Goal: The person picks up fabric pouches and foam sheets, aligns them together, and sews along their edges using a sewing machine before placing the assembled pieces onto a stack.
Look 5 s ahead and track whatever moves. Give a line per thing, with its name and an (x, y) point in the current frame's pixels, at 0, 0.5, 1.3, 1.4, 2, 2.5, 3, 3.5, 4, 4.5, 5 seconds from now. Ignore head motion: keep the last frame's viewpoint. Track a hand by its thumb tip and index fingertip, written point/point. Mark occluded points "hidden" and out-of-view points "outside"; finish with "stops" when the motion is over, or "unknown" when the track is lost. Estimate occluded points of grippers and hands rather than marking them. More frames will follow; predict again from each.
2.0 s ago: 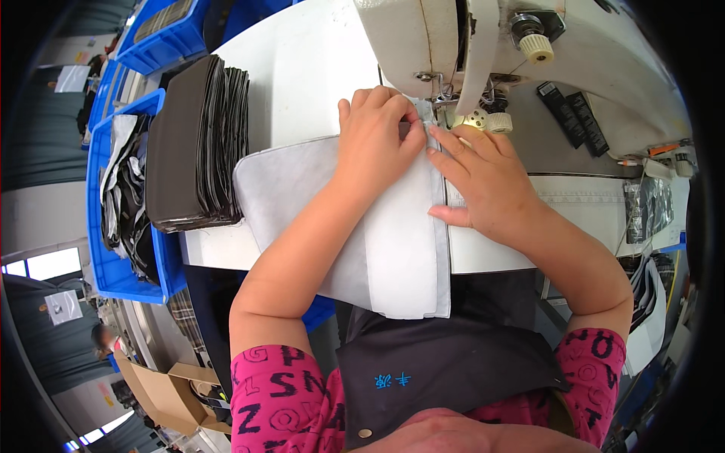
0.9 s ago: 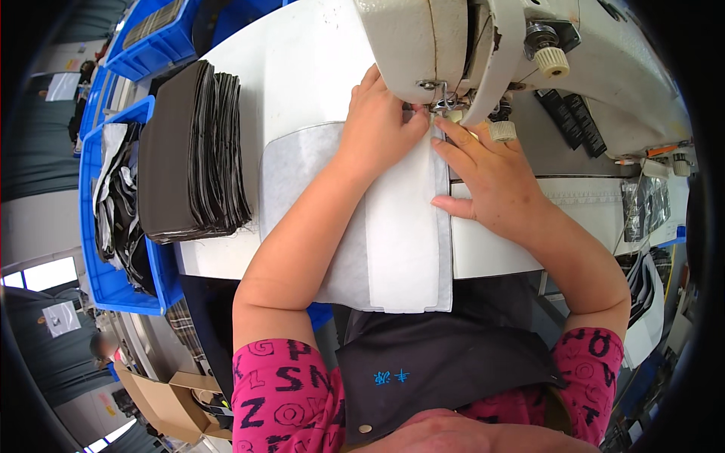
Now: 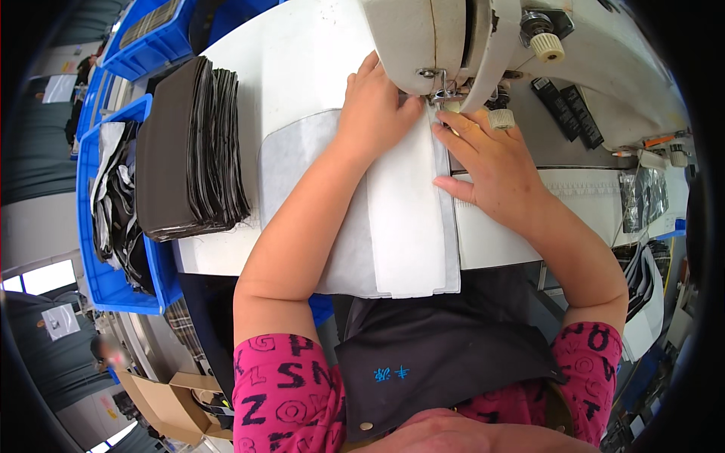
grey and white foam-backed panel: (367, 204) (355, 190) (350, 186) (349, 187) (351, 194) (353, 193) (351, 176) (347, 144) (340, 116) (328, 87) (331, 89)
dark fabric pouch: hidden hidden (404, 241) (408, 246) (429, 273) (439, 280) (441, 262) (439, 223) (434, 181) (430, 143) hidden
left hand: (415, 100)/(416, 85) (432, 279)/(458, 216) (394, 248)/(415, 209) (399, 256)/(423, 221) (401, 264)/(435, 234) (417, 272)/(446, 240) (421, 257)/(447, 224) (418, 220)/(444, 186) (412, 177)/(439, 146) (410, 140)/(433, 113) (415, 149)/(430, 140)
right hand: (447, 180)/(441, 131) (484, 182)/(476, 158) (428, 212)/(431, 169) (428, 229)/(431, 189) (444, 272)/(444, 266) (450, 281)/(448, 271) (452, 272)/(452, 257) (451, 247)/(452, 219) (448, 212)/(447, 178) (450, 164)/(444, 141) (469, 137)/(451, 128)

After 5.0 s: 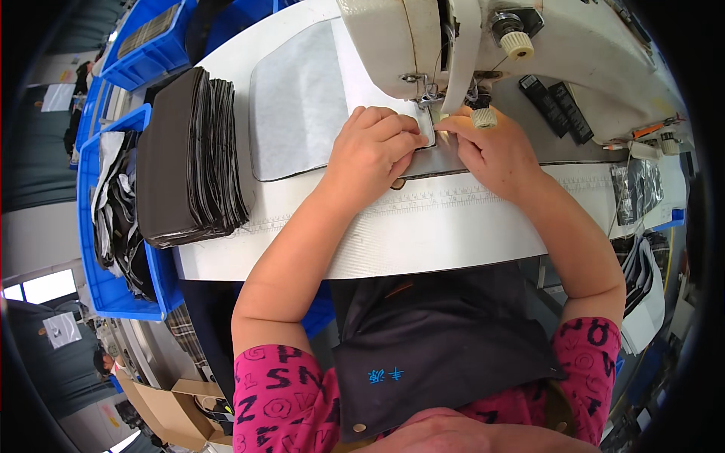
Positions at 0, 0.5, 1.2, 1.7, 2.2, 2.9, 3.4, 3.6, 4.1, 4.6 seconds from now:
grey and white foam-backed panel: (324, 96) (324, 97) (321, 92) (313, 82) (307, 85) (305, 88) (302, 143) (349, 216) (470, 258) (661, 279)
left hand: (407, 152)/(421, 142) (407, 151)/(418, 144) (401, 148)/(418, 138) (390, 124)/(412, 110) (388, 119)/(411, 106) (387, 119)/(411, 105) (367, 181)/(385, 150) (377, 289)/(406, 263) (429, 326)/(452, 314) (431, 309)/(452, 296)
right hand: (460, 139)/(441, 130) (457, 153)/(437, 144) (457, 156)/(440, 143) (458, 146)/(435, 126) (456, 146)/(434, 125) (452, 144)/(433, 129) (439, 267)/(426, 247) (431, 305)/(440, 283) (495, 261)/(488, 253) (651, 316)/(650, 306)

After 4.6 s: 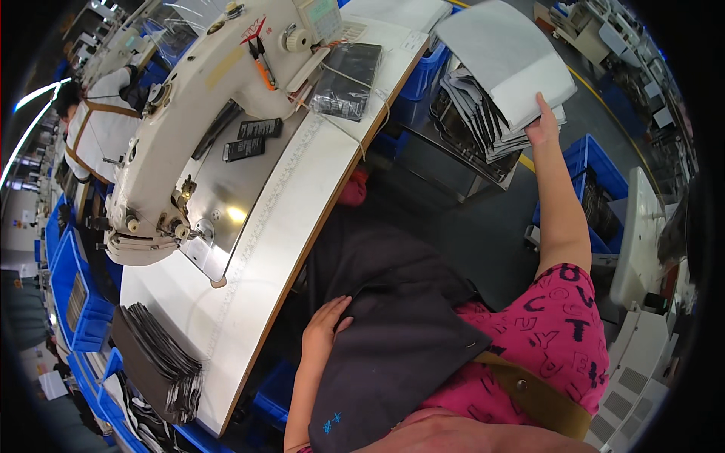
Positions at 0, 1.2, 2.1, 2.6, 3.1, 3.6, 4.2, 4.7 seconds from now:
grey and white foam-backed panel: (507, 62) (503, 112) stops
dark zippered pouch with yellow sticker: hidden hidden (138, 430) outside (192, 325) (259, 308) (250, 319) (250, 319)
left hand: (351, 318)/(349, 297) (154, 423)/(145, 426) outside unknown
right hand: (532, 89)/(527, 86) (256, 262)/(265, 259) (259, 260)/(265, 257) (259, 262)/(264, 258) (250, 315)/(226, 295) (236, 262)/(235, 274) (219, 271)/(235, 278) (242, 304)/(255, 304)

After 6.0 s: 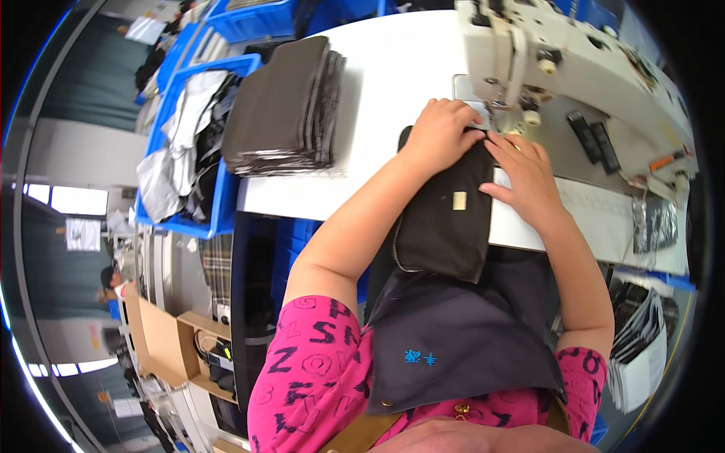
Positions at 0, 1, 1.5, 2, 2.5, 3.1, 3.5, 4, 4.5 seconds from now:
dark zippered pouch with yellow sticker: (444, 210) (443, 199) (442, 201) (442, 197) (486, 214) (488, 188) (489, 186) (490, 210) (495, 208)
grey and white foam-backed panel: (275, 102) (274, 103) (224, 93) (328, 203) (412, 205) (410, 203) (412, 203) (418, 199) (422, 194)
left hand: (478, 135)/(474, 124) (286, 138)/(279, 130) (179, 145)/(180, 140) (260, 50)/(258, 35) (474, 131)/(469, 129) (473, 137)/(465, 135) (475, 135)/(466, 134) (475, 128)/(473, 127) (479, 119)/(479, 117)
right hand: (487, 188)/(491, 144) (491, 182)/(493, 141) (487, 183)/(491, 144) (484, 171)/(488, 141) (494, 189)/(483, 166) (486, 202)/(483, 155) (489, 204)/(484, 155) (495, 193)/(487, 148) (503, 181)/(492, 138)

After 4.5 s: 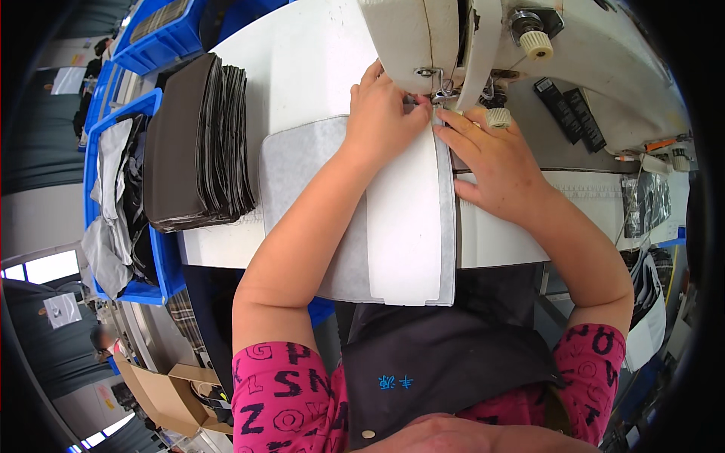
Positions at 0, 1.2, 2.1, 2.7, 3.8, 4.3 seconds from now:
dark zippered pouch with yellow sticker: (457, 221) hidden (437, 264) (437, 283) (444, 276) (443, 242)
grey and white foam-backed panel: (367, 213) (368, 209) (358, 198) (364, 193) (356, 185) (354, 161)
left hand: (421, 107)/(420, 105) (421, 103)/(420, 101) (412, 261)/(425, 235) (415, 265)/(436, 249) (417, 271)/(448, 243) (421, 241)/(450, 211)
right hand: (462, 180)/(441, 131) (461, 172)/(446, 129) (480, 230)/(472, 214) (450, 281)/(440, 264) (460, 275)/(457, 260) (454, 260)/(457, 233)

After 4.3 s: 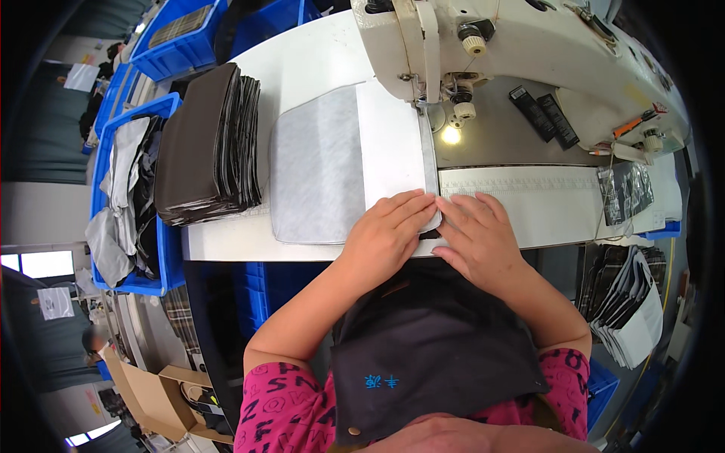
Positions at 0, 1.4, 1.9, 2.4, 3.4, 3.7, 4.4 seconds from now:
dark zippered pouch with yellow sticker: (431, 233) (423, 159) (425, 163) hidden hidden hidden hidden
grey and white foam-backed panel: (351, 161) (343, 107) (341, 110) (342, 109) (336, 87) stops
left hand: (410, 234)/(435, 204) (406, 158)/(422, 144) (408, 161)/(420, 155) (411, 167)/(421, 159) (393, 134)/(415, 124) (393, 123)/(414, 114) (395, 124)/(415, 116)
right hand: (442, 252)/(443, 226) (441, 186)/(439, 160) (445, 164)/(437, 156) (446, 172)/(446, 169) (441, 165)/(434, 136) stops

